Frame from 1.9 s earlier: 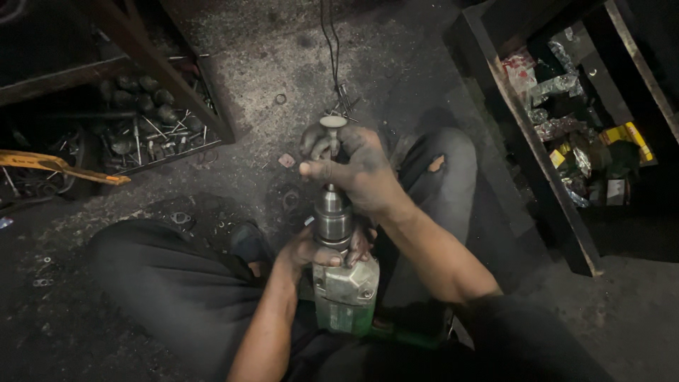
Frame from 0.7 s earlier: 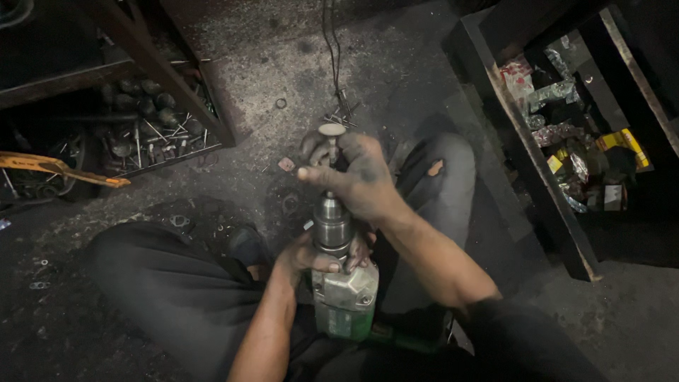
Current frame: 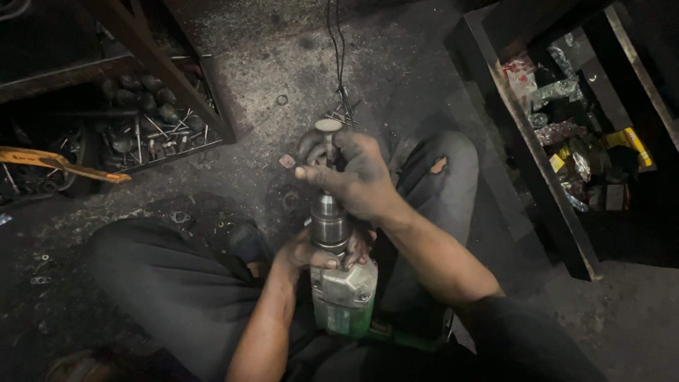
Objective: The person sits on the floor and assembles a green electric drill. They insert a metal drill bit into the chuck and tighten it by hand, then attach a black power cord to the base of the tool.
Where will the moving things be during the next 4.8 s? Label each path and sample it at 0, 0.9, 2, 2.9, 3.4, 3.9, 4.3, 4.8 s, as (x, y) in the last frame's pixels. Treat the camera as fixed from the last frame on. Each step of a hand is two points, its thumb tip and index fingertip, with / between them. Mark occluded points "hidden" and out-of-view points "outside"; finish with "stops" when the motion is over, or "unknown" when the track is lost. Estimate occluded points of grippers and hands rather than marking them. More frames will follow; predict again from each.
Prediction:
green electric drill: (344, 286) (342, 288) (341, 288) (336, 285) (337, 287) (335, 287) (331, 277) (330, 274)
metal valve-shaped bit: (328, 135) (332, 135) (329, 136) (330, 124) (331, 128) (332, 128) (310, 127) (300, 130)
small grey grinding ring: (320, 152) (323, 151) (322, 154) (327, 130) (328, 134) (321, 132) (301, 142) (293, 145)
left hand: (331, 266)/(356, 245) (336, 269)/(359, 248) (331, 263)/(357, 244) (337, 252)/(357, 237) (336, 259)/(358, 241) (334, 259)/(357, 242) (328, 240)/(347, 231) (325, 237)/(341, 229)
right hand: (299, 176)/(300, 155) (300, 174)/(305, 153) (300, 175)/(301, 157) (314, 132)/(316, 129) (311, 143)/(313, 130) (303, 149)/(303, 133) (279, 148)/(286, 151) (288, 123)/(281, 140)

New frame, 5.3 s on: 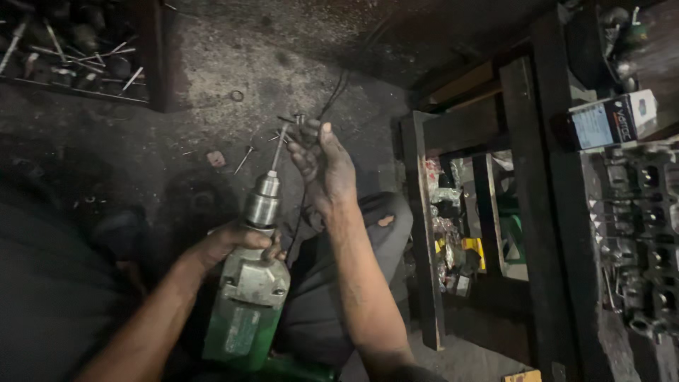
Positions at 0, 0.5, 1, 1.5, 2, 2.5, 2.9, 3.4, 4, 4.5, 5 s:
metal valve-shaped bit: (283, 133) (284, 133) (282, 135) (286, 134) (287, 138) (305, 143) (314, 143) (306, 143) (303, 141) (283, 135) (287, 143)
small grey grinding ring: (310, 132) (313, 144) (305, 144) (310, 132) (291, 136) (302, 147) (311, 146) (299, 144) (305, 142) (319, 132) (303, 146)
left hand: (264, 243)/(279, 240) (261, 245)/(276, 241) (263, 247)/(278, 244) (263, 247)/(278, 242) (267, 243)/(283, 239) (271, 252)/(288, 250) (277, 252)/(292, 250) (274, 247)/(287, 248) (273, 245)/(285, 248) (262, 249)/(276, 246) (263, 249)/(275, 245)
right hand: (329, 129)/(310, 124) (311, 147)/(310, 123) (307, 146)/(296, 128) (319, 134)/(304, 130) (289, 140)/(278, 130) (290, 142)/(294, 134) (291, 150)/(298, 138) (284, 147)/(282, 136) (295, 137)/(288, 139) (314, 141)/(310, 137) (304, 144)/(291, 131)

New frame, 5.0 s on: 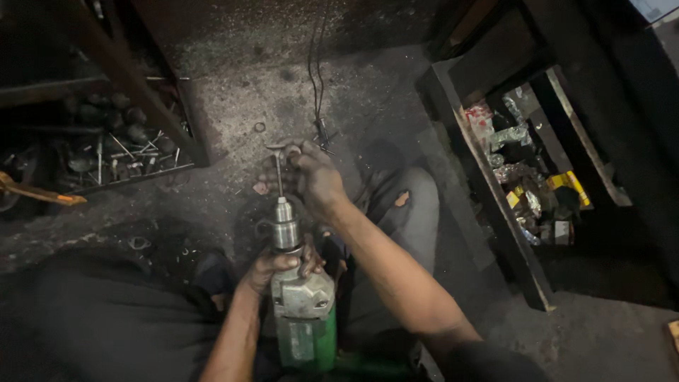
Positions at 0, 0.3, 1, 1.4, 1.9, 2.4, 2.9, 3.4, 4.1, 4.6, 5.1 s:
green electric drill: (303, 298) (306, 290) (309, 281) (311, 275) (321, 292) (323, 294) (320, 299) stops
metal valve-shaped bit: (277, 159) (266, 162) (275, 145) (295, 138) (315, 147) (314, 148) (316, 152) (319, 153) (330, 154) (329, 148) (328, 145)
small grey grinding ring: (293, 155) (267, 158) (277, 153) (294, 145) (313, 153) (312, 153) (313, 157) (313, 160) (324, 158) (325, 149) (323, 135)
right hand: (293, 153)/(277, 147) (277, 151)/(261, 156) (262, 161)/(262, 156) (271, 160)/(276, 153) (291, 162)/(300, 151) (295, 164)/(299, 151) (296, 167)/(302, 150) (293, 174)/(297, 156) (307, 165)/(310, 150) (311, 150)/(312, 142) (308, 141)/(306, 120)

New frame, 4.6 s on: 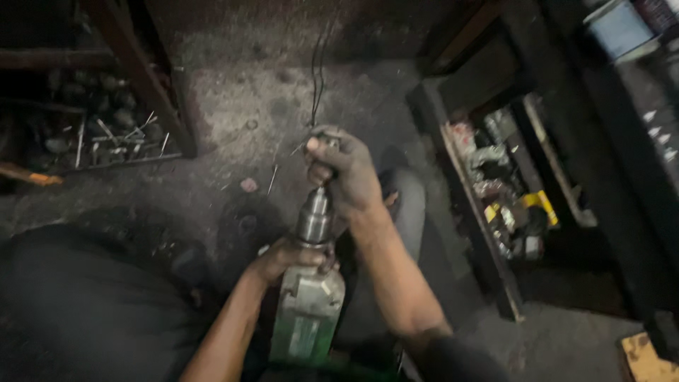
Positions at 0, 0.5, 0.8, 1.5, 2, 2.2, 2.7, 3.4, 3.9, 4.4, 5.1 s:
metal valve-shaped bit: (331, 143) (330, 141) (317, 143) (325, 141) (330, 140) (326, 140) (327, 140) (312, 141) stops
small grey grinding ring: (328, 144) (326, 130) (312, 144) (318, 142) (326, 143) (323, 143) (325, 144) (314, 147) stops
right hand: (315, 144)/(315, 136) (312, 135)/(309, 115) (300, 153)/(296, 134) (308, 143)/(302, 131) (313, 144)/(314, 130) (311, 146)/(313, 129) (310, 149)/(311, 124) (294, 156)/(296, 125) (301, 154)/(298, 121) (305, 156)/(299, 123) (298, 160)/(289, 124)

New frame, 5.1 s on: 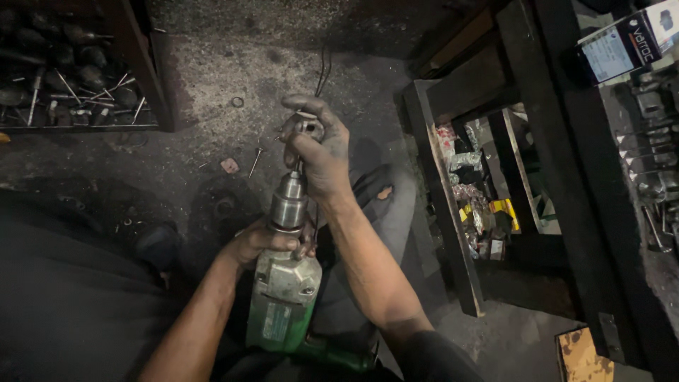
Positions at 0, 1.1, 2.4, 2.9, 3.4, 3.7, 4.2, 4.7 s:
metal valve-shaped bit: (304, 124) (303, 127) (295, 133) (284, 131) (277, 132) (276, 130) (278, 130) (284, 136)
small grey grinding ring: (309, 129) (308, 133) (298, 142) (297, 138) (285, 131) (288, 131) (286, 129) (288, 122)
left hand: (290, 245)/(308, 238) (290, 250)/(307, 240) (284, 255)/(303, 245) (284, 237)/(299, 233) (280, 234)/(297, 228) (275, 237)/(294, 229) (281, 233)/(298, 225) (284, 234)/(303, 225)
right hand: (292, 140)/(287, 100) (288, 145)/(294, 82) (280, 149)/(285, 92) (298, 142)/(281, 126) (289, 135)/(273, 126) (290, 134)/(277, 124) (293, 133)/(278, 125) (312, 116)/(290, 113)

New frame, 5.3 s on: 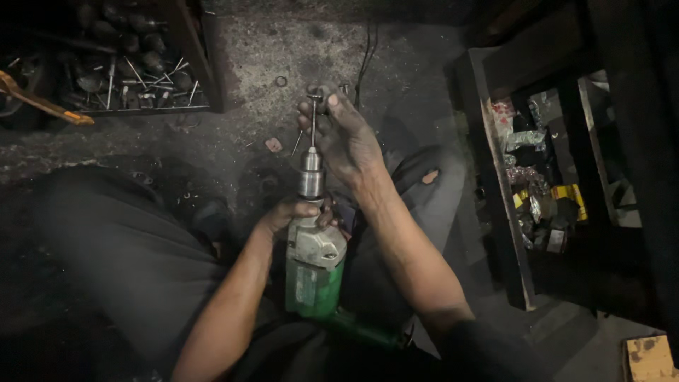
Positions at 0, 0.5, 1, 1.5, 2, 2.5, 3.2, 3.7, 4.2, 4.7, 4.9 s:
green electric drill: (315, 253) (317, 255) (318, 250) (315, 246) (318, 250) (316, 248) (317, 246) (318, 247) (318, 248) (323, 269) (327, 294)
metal valve-shaped bit: (314, 109) (312, 108) (321, 105) (310, 104) (315, 107) (316, 106) (317, 104) (319, 104) (319, 104) (341, 131) (348, 176)
small grey grinding ring: (320, 98) (314, 87) (322, 90) (320, 100) (326, 99) (325, 98) (329, 97) (319, 91) (319, 87) (343, 73) (319, 135)
left hand: (314, 210)/(331, 205) (313, 214)/(329, 209) (321, 208)/(334, 208) (310, 205)/(328, 202) (311, 210)/(329, 201) (312, 209)/(331, 202) (314, 204)/(330, 199) (316, 206)/(333, 202) (318, 205)/(334, 205) (329, 255)/(343, 235) (332, 291)/(348, 265)
right hand: (334, 99)/(322, 87) (332, 92)/(311, 75) (333, 94)/(321, 81) (322, 102)/(313, 102) (329, 100)/(317, 99) (329, 96)/(316, 97) (328, 94)/(319, 98) (339, 90)/(315, 87) (327, 94)/(322, 79) (358, 68)/(333, 51) (288, 227)/(298, 121)

